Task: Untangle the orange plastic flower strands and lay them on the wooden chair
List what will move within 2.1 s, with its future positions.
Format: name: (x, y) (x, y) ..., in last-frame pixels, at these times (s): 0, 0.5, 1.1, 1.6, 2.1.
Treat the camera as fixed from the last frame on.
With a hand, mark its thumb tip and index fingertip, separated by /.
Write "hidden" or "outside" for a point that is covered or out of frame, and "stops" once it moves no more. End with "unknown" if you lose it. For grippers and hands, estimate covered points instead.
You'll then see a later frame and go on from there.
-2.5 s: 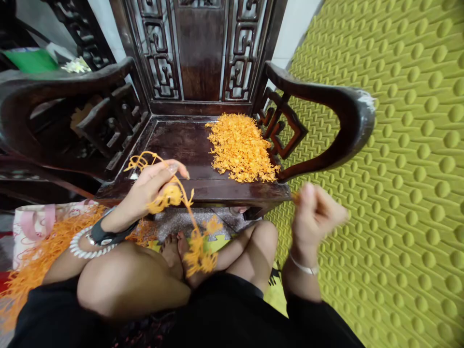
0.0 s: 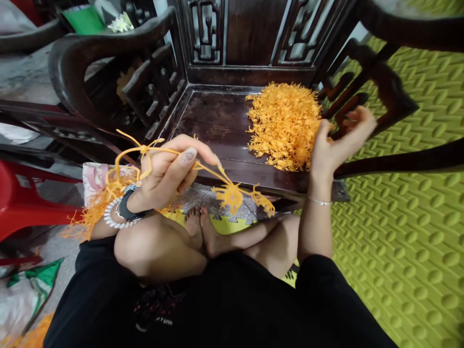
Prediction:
branching orange plastic flower strand: (185, 162) (194, 170) (201, 175) (212, 155) (248, 180)

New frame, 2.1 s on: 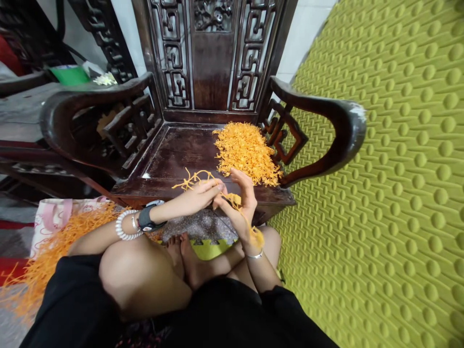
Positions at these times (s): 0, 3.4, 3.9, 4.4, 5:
small orange plastic flower sprig: hidden (242, 161) (210, 174) (202, 185) (205, 194)
left hand: (228, 183)/(223, 193) (74, 219)/(68, 223) (77, 213)/(73, 219) (84, 201)/(87, 204) (197, 199)/(200, 199)
right hand: (218, 201)/(233, 177) (241, 148)/(242, 153) (214, 173)/(215, 169) (202, 185)/(207, 185) (208, 200)/(210, 184)

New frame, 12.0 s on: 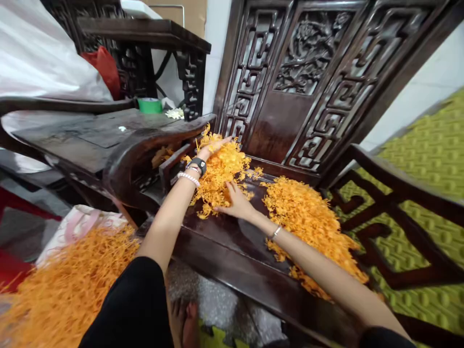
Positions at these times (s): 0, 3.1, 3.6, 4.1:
large tangled bunch of orange flower strands: (220, 172) hidden (206, 167) hidden
small cluster of orange flower strands: hidden (221, 239) (221, 239) (220, 225)
right hand: (216, 207)/(226, 182) (305, 159)/(304, 159) (291, 194)/(292, 186) (242, 221)/(242, 220)

